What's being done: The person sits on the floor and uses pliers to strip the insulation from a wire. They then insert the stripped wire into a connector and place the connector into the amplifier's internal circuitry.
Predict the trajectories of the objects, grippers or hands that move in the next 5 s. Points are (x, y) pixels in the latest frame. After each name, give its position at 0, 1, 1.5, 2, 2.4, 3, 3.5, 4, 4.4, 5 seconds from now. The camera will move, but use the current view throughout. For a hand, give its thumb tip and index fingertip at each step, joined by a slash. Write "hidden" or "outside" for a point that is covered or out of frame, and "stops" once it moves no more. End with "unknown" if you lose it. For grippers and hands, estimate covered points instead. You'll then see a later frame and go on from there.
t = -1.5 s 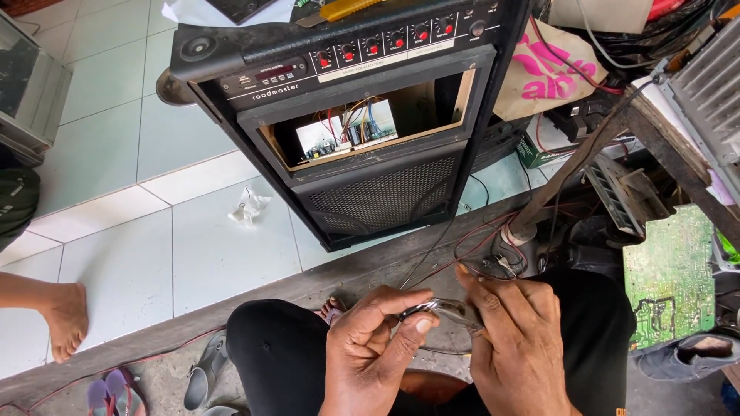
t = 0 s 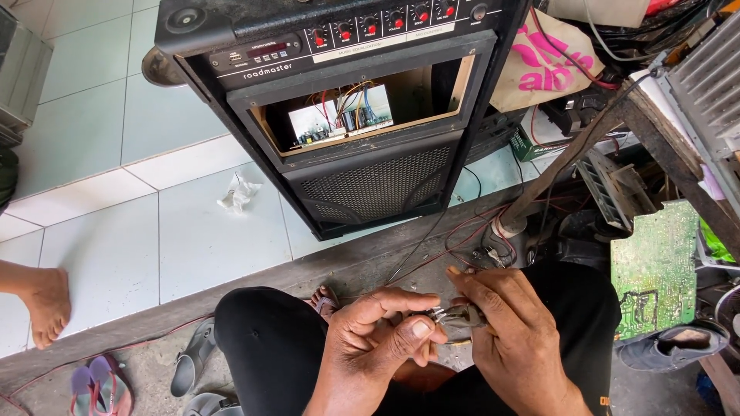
orange-handled needle-nose pliers: (471, 315) (468, 317) (468, 322) (469, 331) (469, 335) (468, 338) (467, 335) (477, 323) (459, 346) (443, 355)
small black three-legged transistor: (425, 315) (418, 318) (417, 324) (414, 331) (414, 332) (413, 334) (409, 329) (408, 300) (405, 300) (406, 306)
left hand: (427, 323)/(437, 303) (431, 335)/(436, 303) (440, 335)/(437, 308) (438, 338)/(437, 316) (439, 340)/(436, 318) (436, 340)/(434, 320) (433, 337)/(432, 315) (393, 300)/(421, 320) (389, 303)/(421, 311) (394, 311)/(423, 291)
right hand: (497, 312)/(455, 271) (492, 313)/(450, 278) (488, 314)/(449, 282) (466, 317)/(449, 307) (466, 320)/(449, 313) (471, 322)/(450, 319) (474, 324)/(450, 322) (451, 345)/(445, 335) (456, 388)/(419, 362) (441, 391)/(404, 378)

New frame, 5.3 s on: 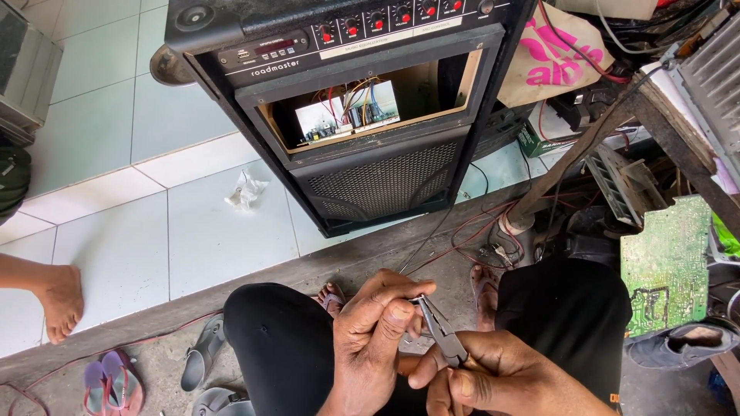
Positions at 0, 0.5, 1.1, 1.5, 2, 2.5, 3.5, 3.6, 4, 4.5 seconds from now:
orange-handled needle-nose pliers: (451, 349) (450, 350) (455, 303) (463, 198) (331, 85) outside outside stops
small black three-legged transistor: (415, 299) (418, 300) (383, 259) (379, 260) (375, 262) (373, 263) (351, 169) (367, 145) hidden hidden
left hand: (403, 304)/(432, 287) (404, 302)/(430, 317) (379, 266)/(391, 254) (376, 252)/(387, 258) (359, 250)/(365, 248) (372, 257)/(373, 259) (345, 170)/(348, 169) (326, 165)/(327, 155) (293, 141)/(311, 150) (308, 131)/(320, 142)
right hand: (451, 380)/(418, 379) (450, 381)/(425, 385) (449, 333)/(436, 311) (461, 218)/(441, 170) (363, 164)/(332, 141) outside (354, 175)/(353, 167) (374, 150)/(374, 143) (402, 90)/(404, 105) (383, 94)/(395, 88)

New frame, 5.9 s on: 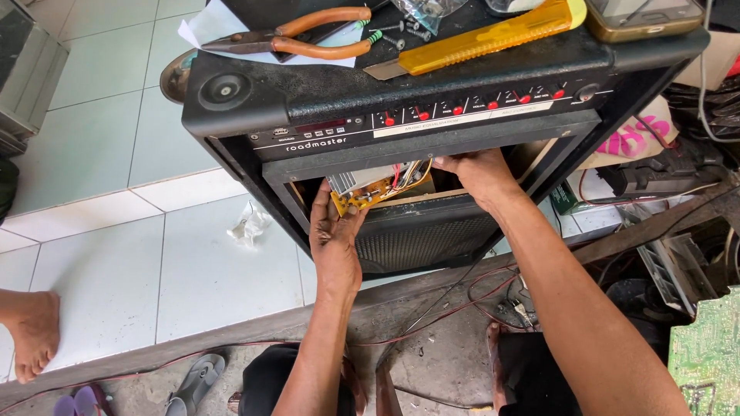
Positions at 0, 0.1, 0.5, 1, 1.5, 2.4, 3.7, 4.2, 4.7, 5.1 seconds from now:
small black three-legged transistor: hidden hidden (439, 166) (433, 192) (383, 188) (379, 192) (376, 189) hidden hidden hidden
amplifier circuit board with metal heatsink: (379, 184) (378, 182) (374, 185) (377, 184) (371, 187) (367, 187) stops
right hand: (433, 159)/(440, 145) (433, 165)/(439, 148) (439, 170)/(441, 162) (431, 197)/(439, 199) (389, 191)/(383, 184) (390, 201)/(383, 187) (387, 187)/(373, 186) stops

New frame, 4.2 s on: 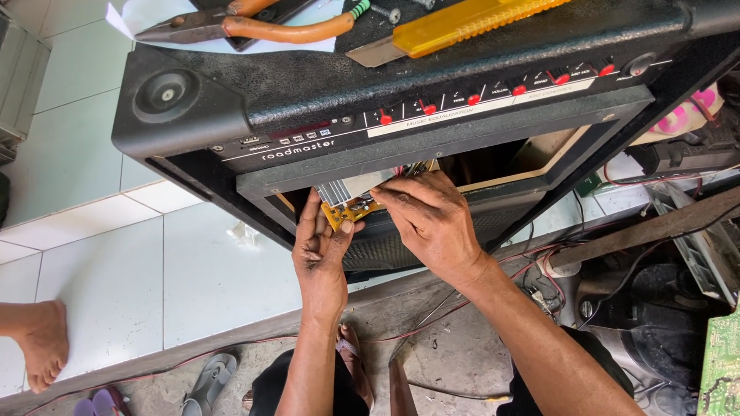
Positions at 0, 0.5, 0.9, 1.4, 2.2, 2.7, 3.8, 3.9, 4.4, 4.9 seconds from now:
small black three-legged transistor: hidden hidden hidden hidden (382, 197) (381, 207) (413, 208) (413, 207) hidden hidden
left hand: (348, 227)/(316, 191) (348, 227)/(315, 191) (347, 226)/(315, 192) (345, 227)/(315, 193) (343, 227)/(330, 198) (342, 229)/(329, 200) (343, 228)/(323, 198) (342, 228)/(323, 199) (343, 228)/(318, 197) (344, 228)/(317, 196)
right hand: (384, 194)/(368, 193) (383, 193)/(369, 194) (381, 194)/(367, 196) (384, 190)/(373, 197) (390, 207)/(385, 186) (387, 218)/(388, 198) (417, 204)/(409, 207) (419, 204)/(407, 209) (422, 204)/(409, 211) (426, 206)/(411, 211)

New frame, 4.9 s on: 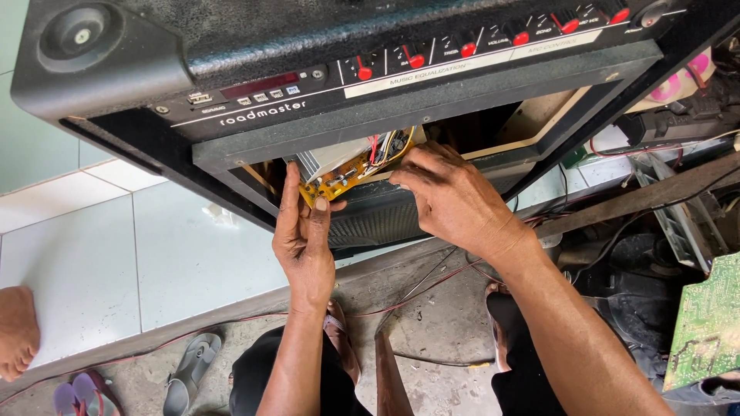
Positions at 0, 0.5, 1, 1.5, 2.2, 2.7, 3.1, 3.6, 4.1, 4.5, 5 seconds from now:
small black three-legged transistor: hidden hidden hidden (406, 178) (393, 180) (393, 180) (374, 166) (355, 165) stops
left hand: (322, 204)/(291, 169) (321, 205)/(288, 170) (322, 205)/(287, 170) (321, 204)/(286, 170) (319, 204)/(275, 166) (319, 203)/(271, 166) (319, 201)/(288, 166) stops
right hand: (411, 179)/(394, 185) (412, 180)/(396, 185) (409, 179)/(394, 186) (400, 179)/(393, 176) (397, 176)/(397, 177) (397, 176)/(390, 178) (382, 173)/(369, 159) (370, 163)/(351, 163) (377, 170)/(361, 166) (370, 161)/(357, 159) (367, 164)/(354, 165)

